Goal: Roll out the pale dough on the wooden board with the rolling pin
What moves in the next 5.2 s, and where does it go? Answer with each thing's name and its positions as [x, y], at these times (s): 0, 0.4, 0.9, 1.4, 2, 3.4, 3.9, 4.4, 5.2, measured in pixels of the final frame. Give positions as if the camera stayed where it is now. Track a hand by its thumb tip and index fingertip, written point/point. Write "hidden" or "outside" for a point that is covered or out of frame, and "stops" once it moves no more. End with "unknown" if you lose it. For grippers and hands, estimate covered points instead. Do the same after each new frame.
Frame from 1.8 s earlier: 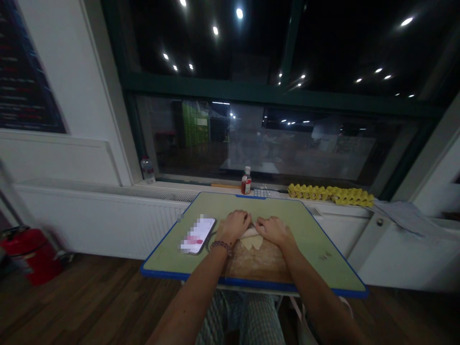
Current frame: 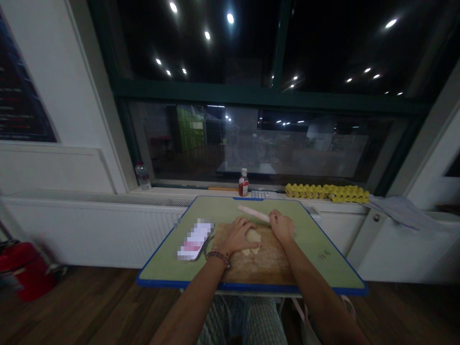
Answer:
wooden rolling pin: [264, 218] [264, 218] [264, 218] [265, 218] [260, 224] [255, 240] [256, 243] [256, 245] [256, 253]
pale flat dough: [251, 241] [249, 242] [248, 232] [251, 244] [253, 245] [253, 249] [254, 247] [254, 250] [254, 252]
left hand: [260, 246]/[256, 231] [257, 237]/[255, 230] [244, 220]/[244, 218] [248, 227]/[248, 230] [245, 221]/[246, 217] [247, 233]/[252, 229] [249, 235]/[252, 227] [252, 237]/[256, 226] [257, 240]/[259, 230]
right hand: [273, 214]/[272, 216] [273, 214]/[272, 216] [273, 213]/[272, 216] [273, 214]/[272, 217] [267, 217]/[268, 218] [261, 231]/[257, 227] [256, 237]/[253, 229] [254, 233]/[252, 225] [255, 242]/[254, 232]

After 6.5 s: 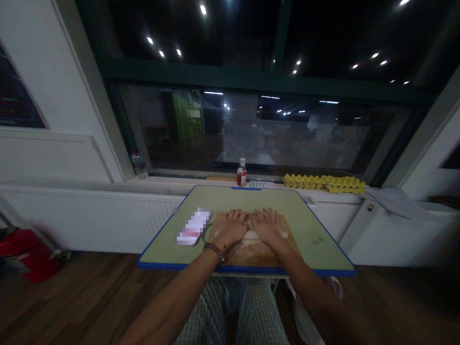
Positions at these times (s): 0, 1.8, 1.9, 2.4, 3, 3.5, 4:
wooden rolling pin: [252, 235] [249, 225] stops
left hand: [244, 222]/[246, 218] [242, 209]/[240, 212] [242, 209]/[240, 212] [244, 207]/[240, 212] [246, 209]/[240, 215] [252, 217]/[247, 217] [247, 210]/[241, 215]

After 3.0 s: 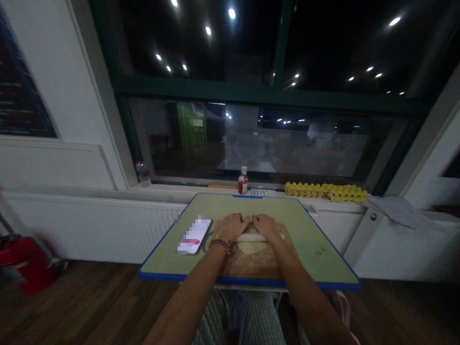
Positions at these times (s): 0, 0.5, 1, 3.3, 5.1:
wooden rolling pin: [250, 238] [251, 237] [251, 236] [250, 228] [250, 226]
left hand: [248, 217]/[242, 223] [254, 226]/[249, 225] [249, 218]/[243, 224] [245, 214]/[243, 216] [247, 215]/[242, 215]

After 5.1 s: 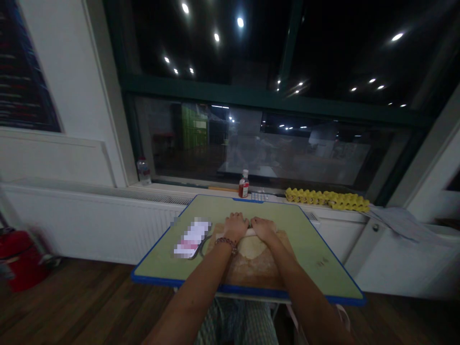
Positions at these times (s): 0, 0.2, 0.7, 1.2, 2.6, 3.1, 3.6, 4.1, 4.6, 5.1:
wooden rolling pin: [250, 232] [251, 234] [252, 233] [261, 222] stops
pale flat dough: [251, 246] [252, 248] [251, 249] [252, 247] hidden hidden [251, 250] [245, 254] [244, 247] [245, 254]
left hand: [247, 220]/[242, 220] [249, 223]/[246, 225] [243, 220]/[245, 218] [247, 223]/[252, 222] unknown
right hand: [251, 224]/[253, 224] [255, 225]/[254, 227] [250, 237]/[250, 230] [261, 223]/[260, 217] [263, 224]/[264, 222] stops

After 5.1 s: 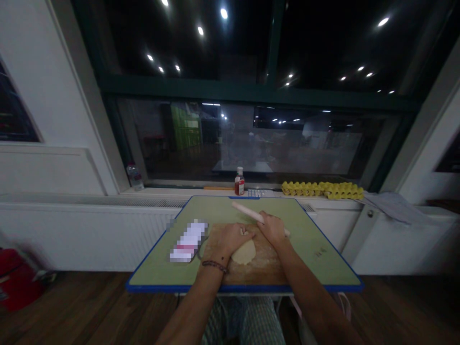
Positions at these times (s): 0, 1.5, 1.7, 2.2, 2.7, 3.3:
wooden rolling pin: [260, 218] [259, 219] [254, 227] [250, 229] stops
left hand: [252, 233]/[244, 237] [246, 220]/[248, 221] [242, 220]/[245, 219] [236, 222]/[236, 221] [236, 223]/[233, 225] [237, 224]/[236, 225]
right hand: [259, 221]/[261, 219] [257, 222]/[260, 219] [252, 229]/[252, 225] [249, 233]/[247, 228] [248, 235]/[248, 230] [258, 221]/[257, 224]

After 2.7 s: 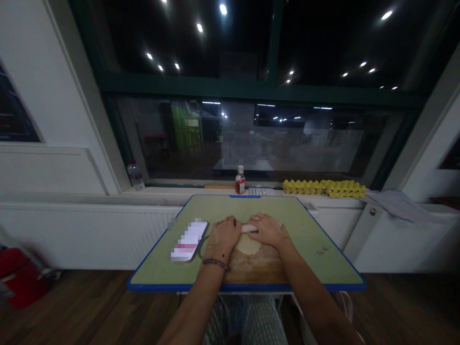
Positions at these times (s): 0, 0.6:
right hand: [250, 234]/[249, 229] [259, 220]/[259, 223]

